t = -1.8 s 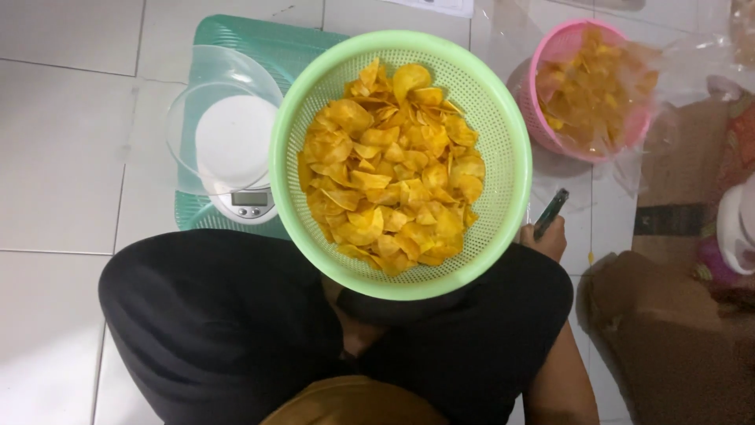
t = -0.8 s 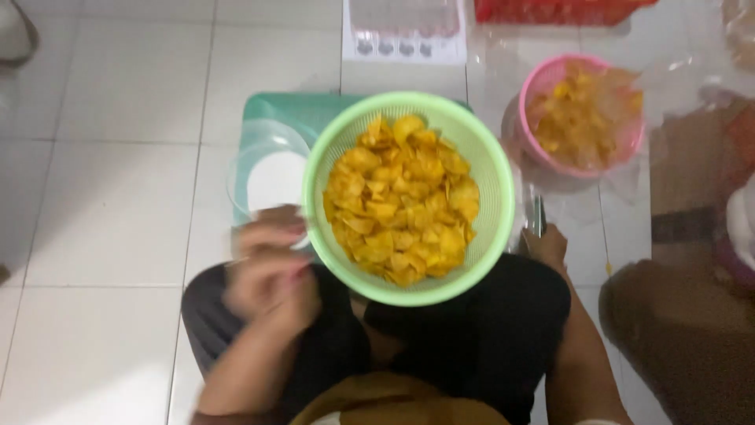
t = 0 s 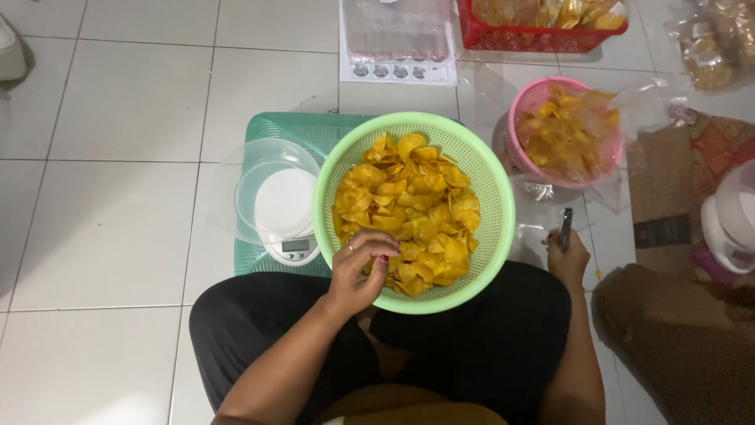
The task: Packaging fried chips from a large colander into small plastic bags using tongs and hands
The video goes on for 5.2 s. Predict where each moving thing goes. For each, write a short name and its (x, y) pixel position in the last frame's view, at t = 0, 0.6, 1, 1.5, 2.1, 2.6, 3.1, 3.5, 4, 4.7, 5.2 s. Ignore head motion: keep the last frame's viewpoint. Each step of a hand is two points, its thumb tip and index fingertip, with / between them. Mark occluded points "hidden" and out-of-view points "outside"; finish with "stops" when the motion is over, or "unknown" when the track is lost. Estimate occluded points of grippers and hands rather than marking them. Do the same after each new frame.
metal tongs: (565, 229) (635, 236) (653, 261) (627, 210) (607, 217) (589, 184) (484, 192) (475, 207) (464, 226) (448, 233) (466, 235)
small clear plastic bag: (537, 218) (582, 206) (595, 202) (602, 331) (480, 343) (394, 272) (396, 288) (417, 276) (421, 288) (410, 301) (417, 281)
left hand: (381, 250)/(397, 254) (429, 252)/(442, 233) (588, 228)/(557, 165) (618, 285)/(649, 253) (493, 282)/(496, 222) (383, 231)/(343, 172) (403, 259)/(412, 203) (417, 248)/(425, 244) (427, 259)/(421, 261) (424, 256)/(427, 257) (424, 268)/(410, 263)
right hand: (552, 237)/(551, 235) (613, 225)/(613, 219) (621, 244)/(618, 241) (587, 227)/(595, 219) (587, 219)/(590, 216) (572, 182)/(578, 178) (459, 211)/(458, 200) (445, 227)/(446, 218) (442, 249)/(453, 243) (429, 254)/(431, 243) (438, 261)/(437, 259)

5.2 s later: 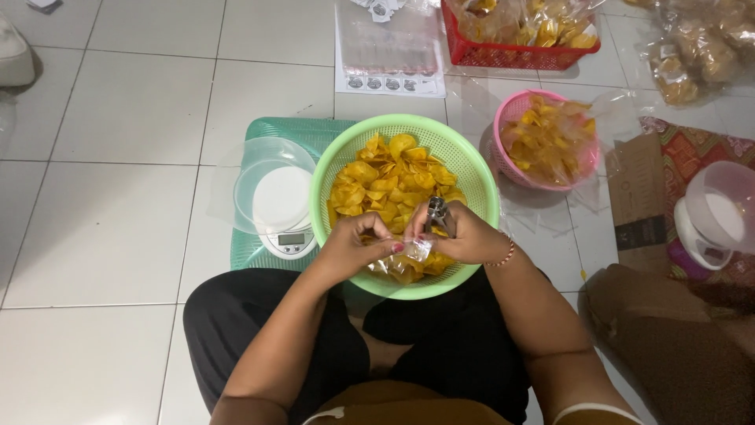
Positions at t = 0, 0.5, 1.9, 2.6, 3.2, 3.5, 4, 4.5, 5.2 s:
metal tongs: (439, 216) (427, 221) (407, 241) (404, 248) (398, 248) (400, 247) (427, 216) (420, 189) (438, 132)
small clear plastic bag: (395, 262) (391, 251) (356, 225) (356, 223) (364, 223) (355, 218) (325, 207) (317, 202) (328, 202)
left hand: (401, 249)/(389, 246) (392, 249)/(392, 236) (356, 243)/(303, 181) (347, 233)/(316, 183) (364, 233)/(344, 187) (358, 227)/(335, 182) (288, 196)/(290, 168) (280, 190)/(289, 168) (303, 189)/(311, 168)
right hand: (413, 240)/(413, 239) (419, 244)/(415, 238) (408, 259)/(359, 218) (419, 252)/(360, 212) (412, 255)/(355, 220) (415, 259)/(353, 206) (448, 198)/(389, 190) (413, 190)/(423, 152) (421, 152)/(425, 119)

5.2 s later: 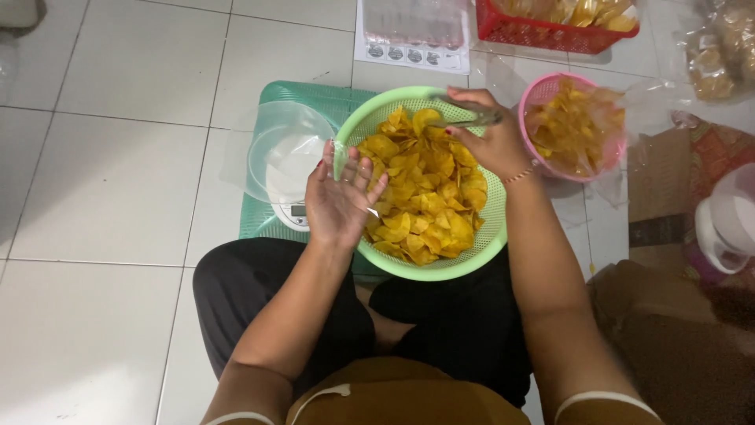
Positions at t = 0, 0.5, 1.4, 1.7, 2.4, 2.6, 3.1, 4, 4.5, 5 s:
metal tongs: (466, 112) (492, 124) (438, 224) (422, 228) (451, 215) (452, 216) (515, 179) (512, 157) (420, 244) (402, 231)
small clear plastic bag: (344, 177) (345, 175) (354, 176) (362, 180) (339, 169) (371, 180) (318, 164) (319, 167) (328, 170) (341, 162)
yellow fried chip: (426, 119) (428, 120) (357, 176) (352, 174) (318, 152) (365, 158) (303, 158) (306, 160) (320, 162) (322, 136)
yellow fried chip: hidden hidden hidden hidden hidden hidden hidden (398, 159) (347, 186) (341, 160)
left hand: (320, 161)/(329, 140) (320, 160)/(331, 139) (336, 160)/(356, 143) (373, 180)/(390, 164) (335, 156)/(366, 149) (369, 169)/(401, 163) (283, 141)/(284, 113) (282, 143)/(284, 120) (295, 146)/(312, 127) (327, 155)/(346, 137)
right hand: (445, 132)/(454, 96) (468, 133)/(478, 108) (410, 237)/(428, 217) (397, 229)/(416, 215) (421, 232)/(454, 209) (425, 224)/(449, 205) (482, 205)/(517, 161) (488, 165)/(507, 151) (404, 253)/(417, 246) (393, 237)/(401, 228)

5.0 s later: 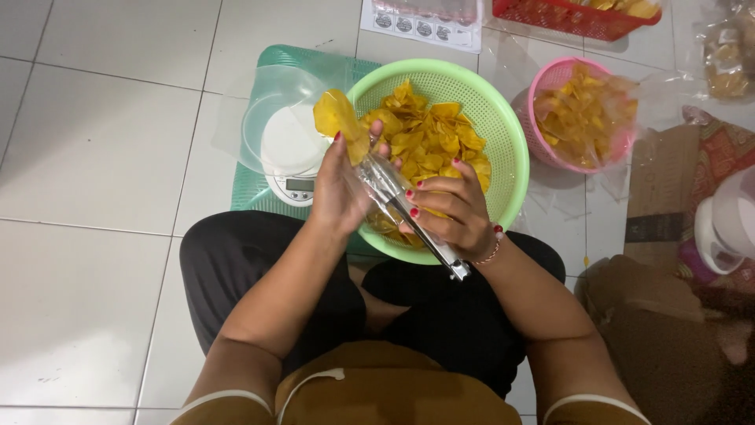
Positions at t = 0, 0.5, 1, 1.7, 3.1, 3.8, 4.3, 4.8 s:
metal tongs: (410, 217) (508, 144) (462, 140) (521, 133) (534, 126) (424, 222) (409, 205) (529, 139)
small clear plastic bag: (350, 142) (325, 136) (334, 143) (328, 138) (324, 137) (334, 144) (350, 135) (329, 132)
yellow fried chip: (333, 113) (294, 109) (304, 112) (293, 112) (289, 109) (306, 115) (325, 97) (281, 87)
yellow fried chip: (353, 139) (325, 145) (333, 140) (327, 137) (321, 134) (335, 138) (346, 117) (308, 104)
yellow fried chip: hidden hidden hidden (420, 113) (436, 111) (353, 172) (360, 147) (326, 135)
left hand: (337, 133)/(358, 116) (300, 119)/(314, 113) (310, 123)/(320, 122) (301, 119)/(313, 118) (297, 119)/(307, 114) (309, 127)/(326, 115) (343, 133)/(369, 124) (312, 122)/(323, 122)
right hand: (401, 223)/(410, 215) (482, 149)/(505, 133) (446, 151)/(462, 130) (511, 135)/(523, 123) (513, 128)/(527, 120) (406, 229)/(419, 216) (400, 218)/(406, 207) (509, 151)/(532, 121)

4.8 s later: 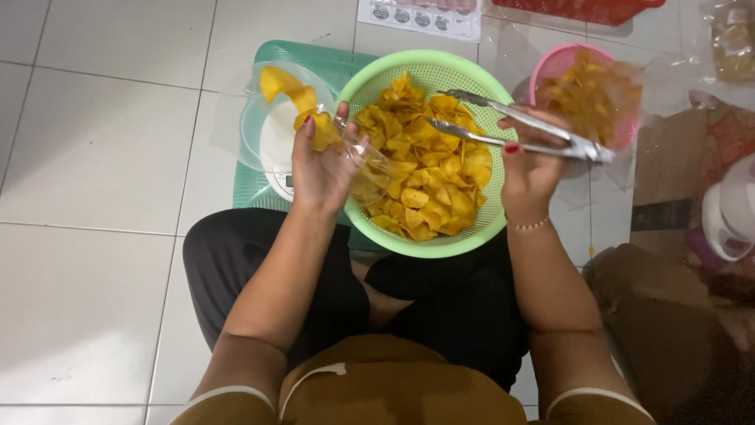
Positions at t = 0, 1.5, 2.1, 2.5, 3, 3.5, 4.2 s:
metal tongs: (525, 130) (494, 207) (449, 202) (433, 199) (439, 193) (495, 196) (653, 227)
small clear plastic bag: (324, 128) (332, 128) (347, 128) (369, 132) (361, 134) (377, 141) (392, 176)
yellow fried chip: (276, 83) (296, 83) (315, 85) (342, 98) (332, 104) (353, 101) (383, 125)
yellow fried chip: (303, 99) (322, 99) (341, 103) (370, 113) hidden hidden hidden
yellow fried chip: (322, 130) (333, 131) (351, 131) hidden hidden hidden hidden
yellow fried chip: hidden (384, 214) (367, 155) (374, 135) (358, 126) (374, 128) (393, 150)
left hand: (307, 118)/(319, 118) (308, 116)/(336, 113) (333, 121)/(364, 114) (367, 142)/(393, 134) (353, 133)/(385, 132) (362, 136)/(388, 150) (377, 139)/(394, 129)
right hand: (505, 143)/(528, 112) (484, 225)/(486, 202) (431, 216)/(441, 200) (411, 205)/(420, 191) (417, 212)/(439, 184) (468, 206)/(490, 185) (670, 255)/(656, 204)

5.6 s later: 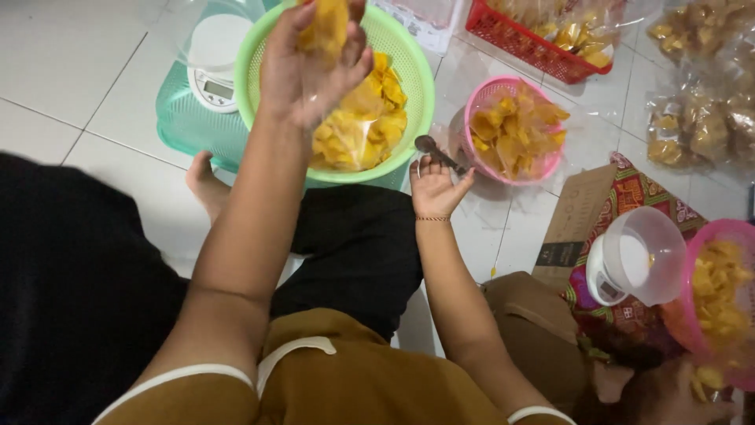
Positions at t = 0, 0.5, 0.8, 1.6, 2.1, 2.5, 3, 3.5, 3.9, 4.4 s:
metal tongs: (441, 156) (427, 174) (427, 177) (437, 184) (434, 186) (444, 177) (425, 188) (494, 149) (442, 140) (446, 122)
small clear plastic bag: (330, 65) (287, 76) (298, 44) (311, 8) (223, 21) (99, 56) (145, 75) (118, 30) (244, 56) (258, 53)
green colander of chips: (335, 89) (335, 89) (335, 89) (335, 89) (335, 89) (335, 89) (356, 87) (366, 81) (354, 95) (365, 83)
clear plastic weighing bowl: (212, 26) (212, 26) (212, 26) (212, 26) (212, 26) (212, 26) (212, 26) (212, 26) (222, 49) (244, 54)
yellow fried chip: hidden hidden outside outside outside (58, 20) (124, 63) outside (223, 18) (238, 17)
yellow fried chip: (324, 28) (275, 12) (292, 18) outside outside hidden hidden hidden hidden hidden
left hand: (305, 14)/outside (256, 13)/outside (281, 12)/outside outside outside (71, 35)/(78, 22) (145, 69)/(151, 66) (103, 8)/outside (247, 43)/(240, 34) (253, 36)/(265, 34)
right hand: (473, 168)/(443, 153) (456, 167)/(430, 151) (450, 170)/(427, 155) (458, 176)/(434, 168) (454, 176)/(431, 176) (466, 165)/(443, 165) (452, 129)/(430, 144) (519, 141)/(493, 135) (450, 123)/(444, 130) (449, 98)/(445, 112)

